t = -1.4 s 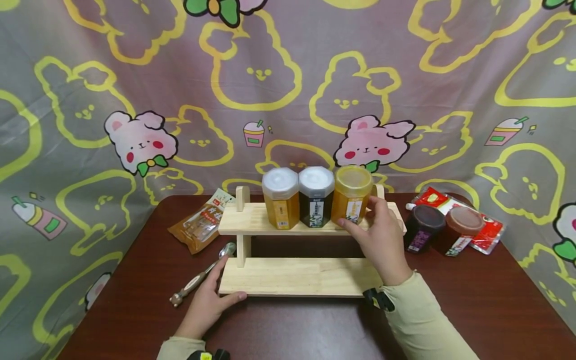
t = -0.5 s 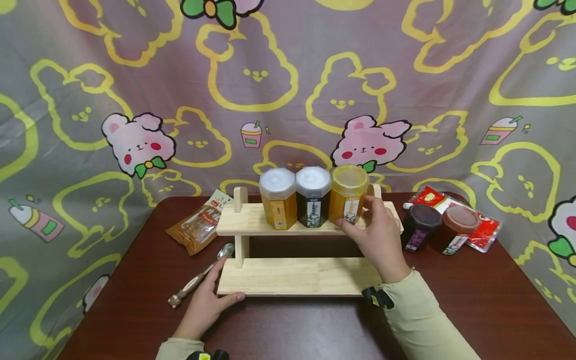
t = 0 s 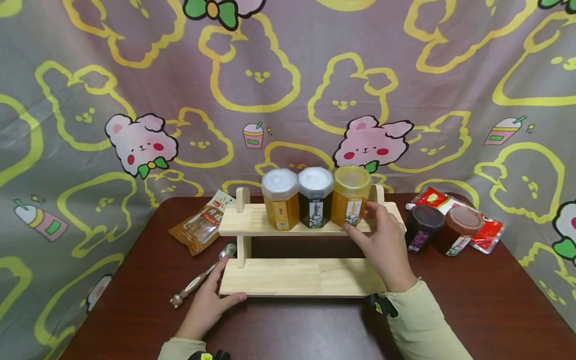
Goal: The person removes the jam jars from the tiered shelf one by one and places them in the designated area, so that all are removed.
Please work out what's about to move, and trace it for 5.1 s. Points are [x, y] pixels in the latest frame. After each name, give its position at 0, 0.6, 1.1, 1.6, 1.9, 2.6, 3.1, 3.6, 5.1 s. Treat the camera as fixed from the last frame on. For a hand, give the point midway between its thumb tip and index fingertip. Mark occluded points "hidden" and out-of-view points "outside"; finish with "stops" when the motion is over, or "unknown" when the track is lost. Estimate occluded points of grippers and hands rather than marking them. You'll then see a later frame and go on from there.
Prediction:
dark purple jam jar: [422, 228] [422, 228] [422, 228] [422, 228] [419, 227] [418, 232] [419, 233] [420, 232] [427, 247]
right hand: [355, 215] [364, 223] [390, 219] [415, 215] [423, 214] [432, 218] [421, 233] [416, 238] [417, 254]

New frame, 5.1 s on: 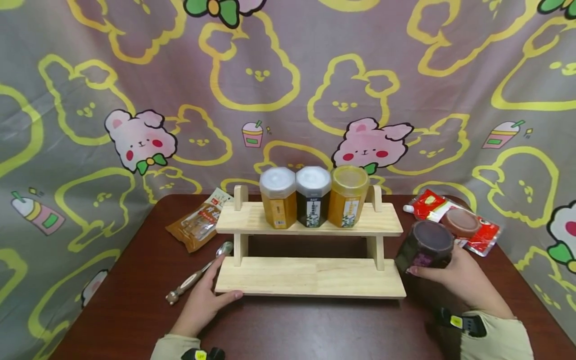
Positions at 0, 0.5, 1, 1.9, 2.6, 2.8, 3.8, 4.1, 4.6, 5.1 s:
dark purple jam jar: [424, 248] [409, 264] [391, 272] [363, 269] [335, 265] [331, 264] [314, 260] stops
right hand: [414, 255] [404, 271] [387, 282] [357, 278] [328, 271] [323, 273] [314, 272] [314, 272] [315, 275] [317, 275]

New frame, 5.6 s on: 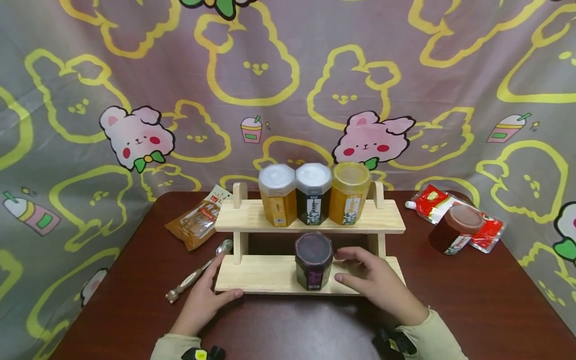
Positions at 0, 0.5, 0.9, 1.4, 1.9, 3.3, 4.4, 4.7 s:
red jam jar: [456, 229] [456, 229] [456, 229] [456, 229] [457, 229] [461, 239] [440, 246] [427, 255]
right hand: [336, 265] [389, 245] [415, 232] [461, 230] [466, 235] [460, 233] [434, 239] [423, 250]

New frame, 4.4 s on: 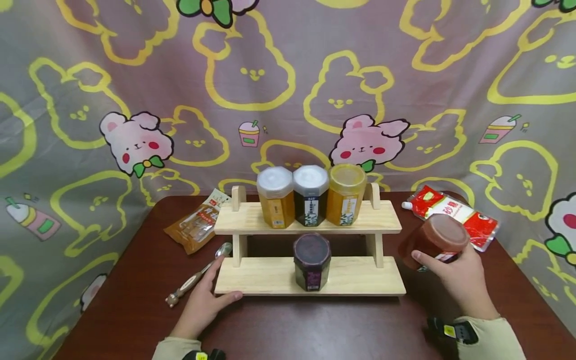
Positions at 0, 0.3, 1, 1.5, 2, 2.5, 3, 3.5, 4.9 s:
red jam jar: [435, 244] [423, 253] [410, 268] [394, 270] [383, 269] [369, 268] [360, 267] [353, 263] [348, 260]
right hand: [429, 238] [420, 250] [407, 267] [389, 271] [374, 267] [366, 269] [358, 271] [348, 268] [343, 270]

